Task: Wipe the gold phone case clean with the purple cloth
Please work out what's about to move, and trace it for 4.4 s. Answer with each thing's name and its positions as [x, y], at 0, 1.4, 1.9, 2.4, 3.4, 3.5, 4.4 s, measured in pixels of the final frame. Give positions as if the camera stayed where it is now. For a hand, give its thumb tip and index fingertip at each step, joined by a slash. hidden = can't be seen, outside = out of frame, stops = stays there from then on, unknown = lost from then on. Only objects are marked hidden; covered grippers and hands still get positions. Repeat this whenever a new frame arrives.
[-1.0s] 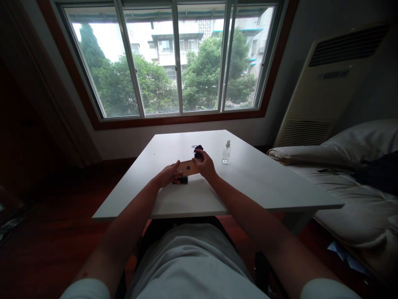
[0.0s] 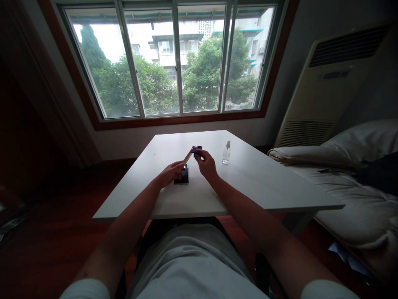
gold phone case: [186, 159] [186, 162] [186, 164] [183, 165] [186, 162] [186, 163] [182, 167]
purple cloth: [197, 151] [193, 157] [192, 157] [185, 161] [189, 176] [189, 176] [186, 166]
right hand: [196, 155]/[195, 150] [194, 157]/[195, 153] [194, 158]/[190, 156] [191, 162]/[187, 156] [188, 177]/[188, 174] [188, 172]/[187, 171] [189, 157]/[188, 155]

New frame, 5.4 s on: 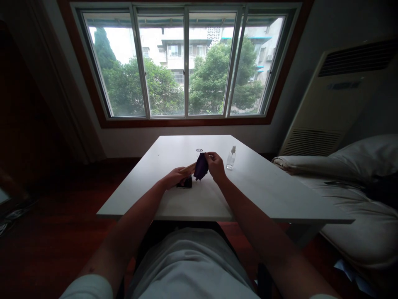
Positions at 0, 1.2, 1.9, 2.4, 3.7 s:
gold phone case: [190, 169] [193, 165] [192, 166] [193, 164] [195, 157]
purple cloth: [201, 166] [188, 167] [202, 158] [198, 164] [197, 160]
right hand: [206, 153]/[205, 155] [175, 171]/[178, 170] [192, 160]/[196, 165] [191, 163]/[191, 162] [200, 153]/[197, 157]

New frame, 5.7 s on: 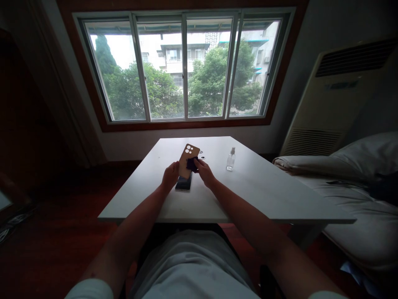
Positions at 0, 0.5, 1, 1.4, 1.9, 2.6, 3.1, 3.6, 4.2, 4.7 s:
gold phone case: [187, 161] [187, 161] [188, 160] [189, 162] [188, 166] [188, 163] [191, 169] [189, 168] [188, 163] [192, 169]
purple cloth: [192, 164] [191, 172] [189, 175] [191, 170] [196, 167] [189, 175] [201, 166] [197, 167] [188, 175] hidden
left hand: [178, 163]/[180, 170] [177, 162]/[178, 170] [179, 162]/[182, 168] [182, 163]/[184, 171] [183, 164]/[185, 172] [180, 163]/[183, 171] [186, 166]/[187, 175] [183, 165]/[185, 172] [180, 163]/[183, 169] [187, 166]/[188, 175]
right hand: [194, 160]/[192, 162] [189, 168]/[186, 166] [186, 172]/[184, 170] [190, 164]/[189, 164] [195, 161]/[195, 161] [186, 172]/[187, 166] [200, 160]/[201, 159] [195, 163]/[196, 161] [185, 173]/[187, 166] unknown

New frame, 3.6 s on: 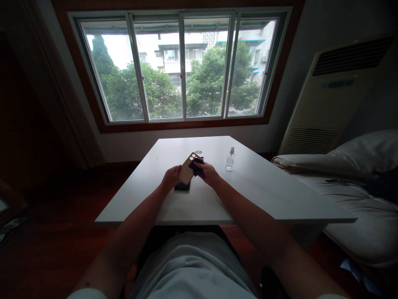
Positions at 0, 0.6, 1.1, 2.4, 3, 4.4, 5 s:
purple cloth: [197, 168] [187, 176] hidden [190, 173] [202, 165] [202, 165] [191, 172]
right hand: [194, 163]/[195, 162] [184, 174]/[186, 167] unknown

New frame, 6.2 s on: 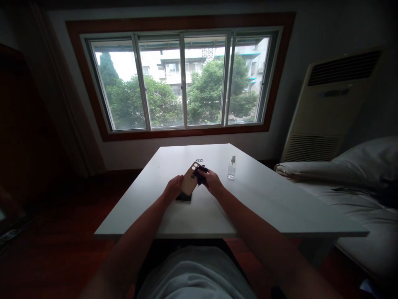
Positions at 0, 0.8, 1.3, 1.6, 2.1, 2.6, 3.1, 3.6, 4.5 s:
gold phone case: [191, 179] [185, 170] [183, 175] [185, 188] [187, 187] [185, 185] stops
purple cloth: [200, 174] [195, 178] [195, 180] [192, 184] [194, 176] [195, 176] [195, 178] [197, 179] [196, 181]
left hand: [184, 175]/[185, 184] [183, 175]/[183, 183] [174, 170]/[169, 165] [185, 176]/[187, 173] [185, 177]/[183, 182] [181, 174]/[180, 181] [179, 173]/[178, 180] [182, 175]/[182, 182] [181, 175]/[180, 184]
right hand: [198, 171]/[199, 169] [193, 173]/[198, 167] [191, 179]/[193, 169] [189, 183]/[188, 172] [192, 175]/[190, 170] [194, 174]/[192, 168] [192, 175]/[192, 174] [194, 176]/[194, 167] [193, 178]/[192, 170]

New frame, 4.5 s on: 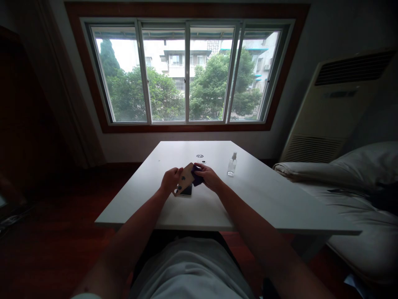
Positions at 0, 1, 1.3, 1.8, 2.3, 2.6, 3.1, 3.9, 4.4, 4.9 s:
purple cloth: [197, 175] [199, 175] [195, 176] [194, 178] [194, 183] [193, 181] [199, 173] [193, 180] [196, 176] [198, 176]
left hand: [183, 169]/[181, 177] [188, 169]/[187, 176] [188, 169]/[188, 175] [182, 165]/[183, 171] [179, 164]/[181, 171] [181, 164]/[183, 169] [187, 168]/[189, 173] [177, 162]/[182, 169] [186, 167]/[188, 173] [186, 168]/[188, 174]
right hand: [194, 172]/[194, 164] [195, 169]/[194, 165] [193, 170]/[191, 165] [191, 174]/[189, 168] [189, 183]/[186, 177] [189, 179]/[188, 170] [196, 168]/[197, 163] [188, 177]/[189, 169] [193, 172]/[195, 165] [194, 169]/[195, 165]

